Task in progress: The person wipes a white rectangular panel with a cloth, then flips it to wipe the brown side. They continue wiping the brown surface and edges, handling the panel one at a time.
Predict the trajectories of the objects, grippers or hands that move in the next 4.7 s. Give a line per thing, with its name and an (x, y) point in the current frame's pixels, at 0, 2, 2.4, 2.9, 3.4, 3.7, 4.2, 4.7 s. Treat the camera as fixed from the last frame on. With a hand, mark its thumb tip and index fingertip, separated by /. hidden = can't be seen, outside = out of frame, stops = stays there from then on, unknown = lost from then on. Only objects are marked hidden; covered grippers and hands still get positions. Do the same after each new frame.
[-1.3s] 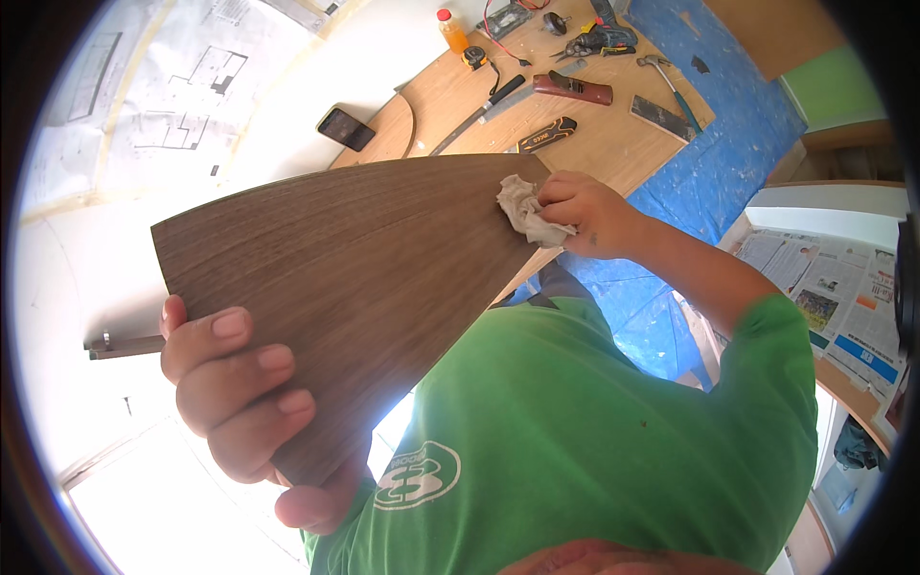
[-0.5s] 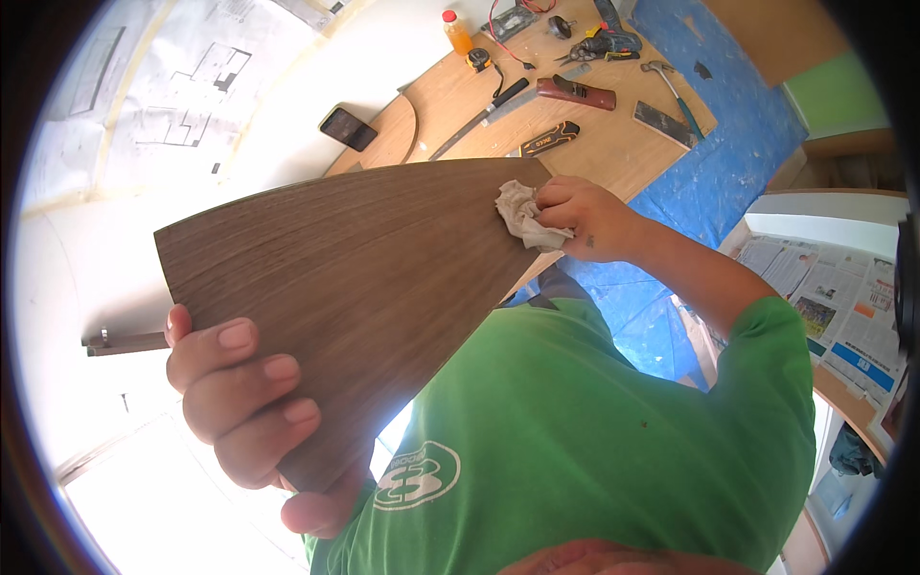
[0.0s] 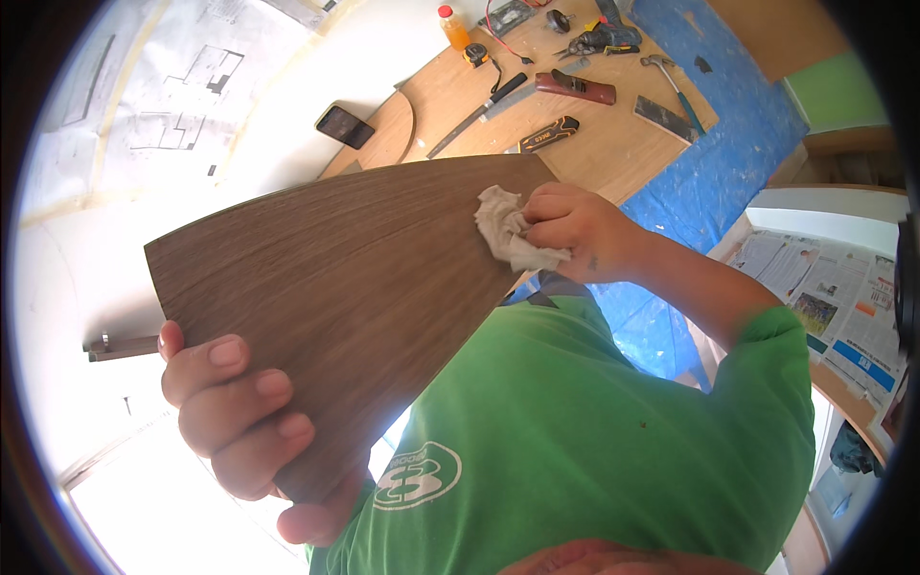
brown wood-grain panel: (362, 290) (342, 323) (333, 314) (339, 311) (329, 317) (337, 312) (330, 313) (336, 306)
crumpled off-white cloth: (509, 233) (465, 258) (451, 258) (464, 250) (444, 256) (465, 247) (418, 267) (440, 261)
left hand: (281, 527)/(294, 430) (287, 508)/(294, 412) (288, 506)/(290, 409) (286, 504)/(293, 408) (291, 526)/(292, 408) (287, 511)/(291, 407) (282, 504)/(292, 404) (284, 502)/(291, 396)
right hand: (542, 253)/(540, 243) (502, 294)/(491, 273) (511, 293)/(496, 272) (515, 281)/(497, 270) (515, 283)/(490, 272) (525, 276)/(500, 264) (507, 295)/(478, 280) (501, 293)/(479, 274)

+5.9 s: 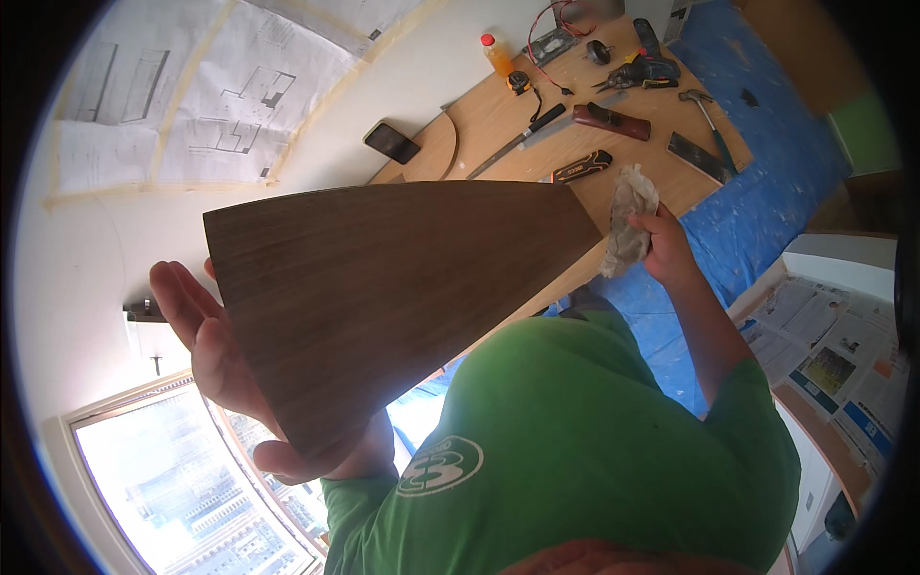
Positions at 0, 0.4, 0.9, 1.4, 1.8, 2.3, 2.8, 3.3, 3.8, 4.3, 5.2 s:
brown wood-grain panel: (402, 285) (399, 280) (350, 281) (331, 284) (345, 209) (371, 169) (436, 105) (487, 98) (510, 110) (467, 131) (437, 92)
crumpled off-white cloth: (628, 216) (588, 230) (577, 237) (540, 238) (491, 242) (481, 245) (575, 200) (625, 212) (635, 221) (581, 235) (572, 229)
left hand: (239, 475)/(184, 324) (207, 456)/(184, 300) (166, 354)/(187, 240) (260, 253)/(215, 190) (238, 143)/(238, 72) (295, 86)/(297, 3) outside outside outside outside outside
right hand: (631, 218)/(625, 192) (594, 228)/(581, 214) (572, 252)/(563, 232) (535, 260)/(529, 230) (480, 281)/(479, 233) (466, 296)/(446, 213) (500, 295)/(484, 211) (556, 274)/(571, 182) (577, 266)/(587, 202) (541, 275)/(561, 213) (518, 311)/(522, 272)

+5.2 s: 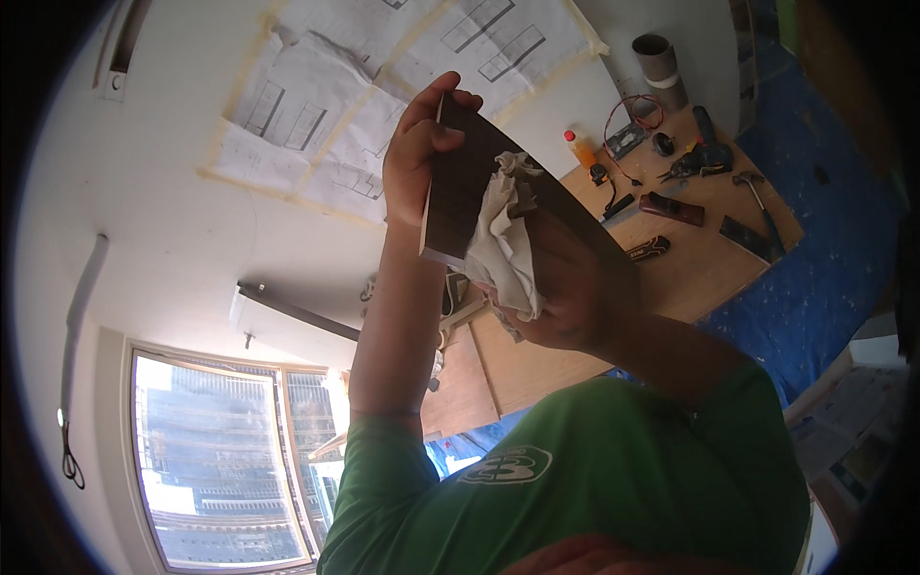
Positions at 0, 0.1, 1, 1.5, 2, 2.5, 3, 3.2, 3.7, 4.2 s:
brown wood-grain panel: (471, 184) (539, 184) (536, 172) (530, 170) (549, 180) (516, 226) (525, 226) (522, 228) (517, 225) (504, 223)
crumpled off-white cloth: (503, 241) (459, 215) (464, 212) (494, 226) (486, 216) (613, 295) (590, 271) (594, 275) (580, 271) (557, 266)
left hand: (441, 136)/(457, 83) (446, 133)/(456, 77) (461, 130)/(472, 76) (463, 132)/(472, 76) (455, 123)/(467, 75) (413, 146)/(439, 89) (427, 134)/(456, 75) (417, 138)/(450, 79) (414, 140)/(442, 86) (406, 146)/(436, 89)
right hand: (484, 283)/(468, 248) (472, 272)/(447, 234) (473, 262)/(438, 217) (491, 274)/(464, 231) (491, 274)/(468, 240) (604, 316)/(605, 292) (588, 299)/(583, 263) (587, 303)/(584, 276) (577, 302)/(569, 271) (563, 304)/(554, 278)

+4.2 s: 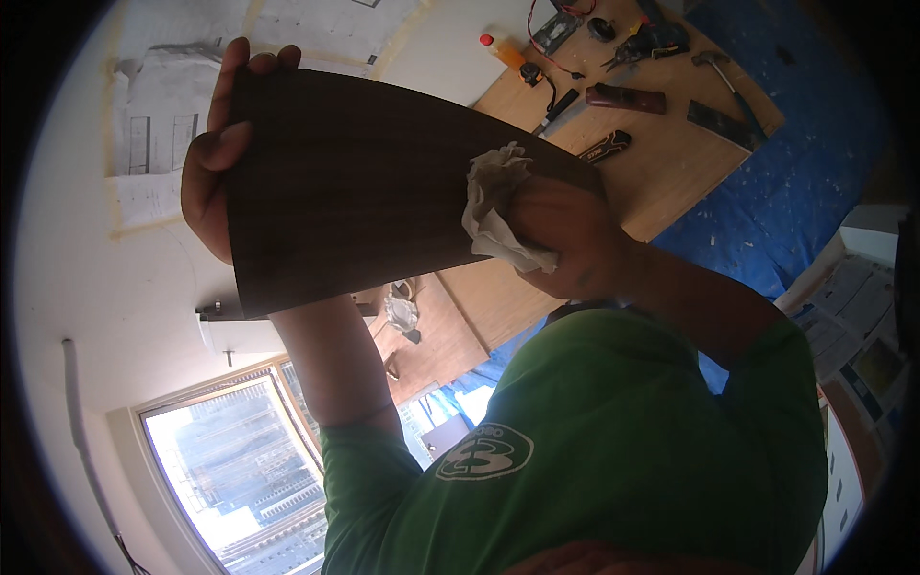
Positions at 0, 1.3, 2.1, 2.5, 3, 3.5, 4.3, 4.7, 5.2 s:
brown wood-grain panel: (395, 184) (387, 180) (392, 185) (381, 180) (371, 178) (379, 181) (413, 182) (429, 172) (417, 178)
crumpled off-white cloth: (493, 208) (478, 209) (491, 218) (467, 218) (448, 223) (480, 230) (590, 217) (571, 215) (563, 222)
left hand: (223, 146)/(251, 48) (238, 130)/(257, 39) (237, 123)/(259, 34) (238, 120)/(256, 33) (241, 120)/(261, 29) (239, 121)/(269, 31) (236, 131)/(259, 36) (237, 120)/(264, 23) (234, 129)/(256, 37)
right hand: (513, 254)/(492, 228) (510, 252)/(490, 233) (515, 259)/(498, 238) (501, 261)/(478, 237) (470, 267)/(442, 240) (484, 268)/(456, 243) (581, 241)/(571, 219) (568, 241)/(562, 218) (552, 246)/(546, 217)

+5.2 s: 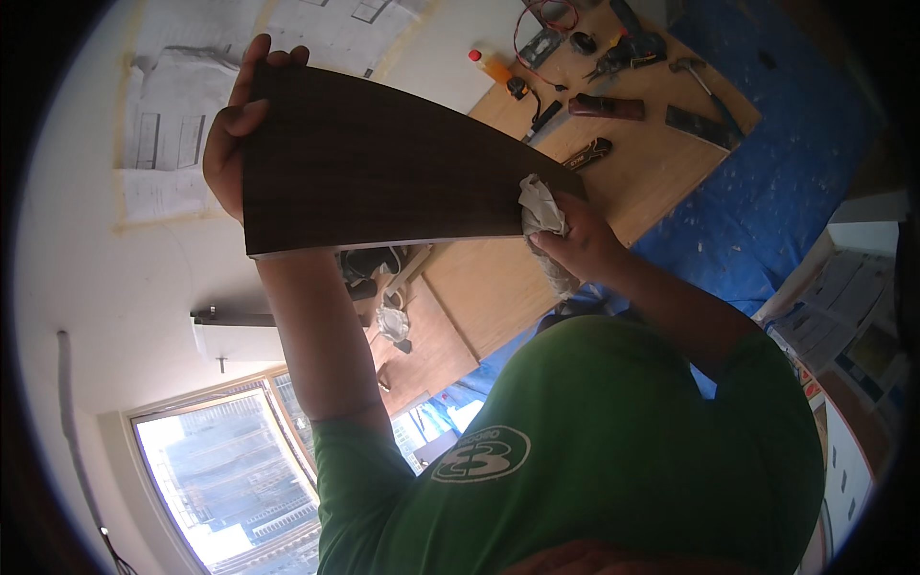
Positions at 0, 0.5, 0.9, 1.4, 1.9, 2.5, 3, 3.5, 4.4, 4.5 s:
brown wood-grain panel: (402, 165) (392, 162) (370, 158) (364, 151) (346, 138) (346, 84) (346, 135) (368, 145) stops
crumpled off-white cloth: (540, 216) (516, 207) (472, 207) (452, 209) (395, 197) (328, 182) (409, 187) (459, 210) (469, 213) (448, 208)
left hand: (251, 114)/(272, 42) (259, 107)/(277, 36) (276, 102)/(285, 31) (280, 96)/(296, 30) (301, 78)/(304, 15) (289, 91)/(291, 26) (289, 85)/(297, 25) stops
right hand: (531, 238)/(525, 212) (515, 238)/(504, 208) (458, 237)/(438, 198) (449, 244)/(421, 205) (388, 243)/(344, 187) (366, 236)/(323, 188) (434, 239)/(401, 194) (465, 237)/(422, 211) (486, 241)/(443, 212) (470, 238)/(422, 210)

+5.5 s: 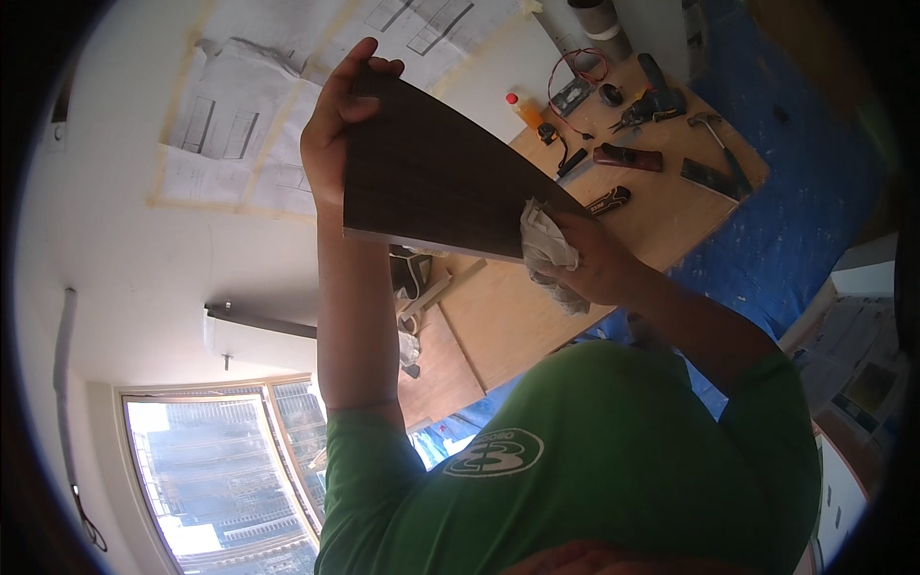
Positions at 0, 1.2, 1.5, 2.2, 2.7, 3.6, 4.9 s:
brown wood-grain panel: (446, 180) (440, 133) (465, 112) (442, 197) (447, 249) (448, 338) (437, 367)
crumpled off-white cloth: (546, 244) (462, 213) (354, 171) (618, 260) (705, 286) (679, 290) (666, 280)
left hand: (364, 101)/(377, 44) (367, 99)/(384, 37) (390, 91)/(393, 32) (338, 132)/(351, 74) (300, 235)/(311, 148) (313, 387)/(288, 330) (334, 439)/(304, 391)
right hand: (544, 268)/(530, 231) (484, 256)/(456, 212) (395, 234)/(352, 177) (614, 270)/(614, 248) (694, 297)/(699, 286) (673, 294)/(675, 281) (661, 278)/(661, 269)

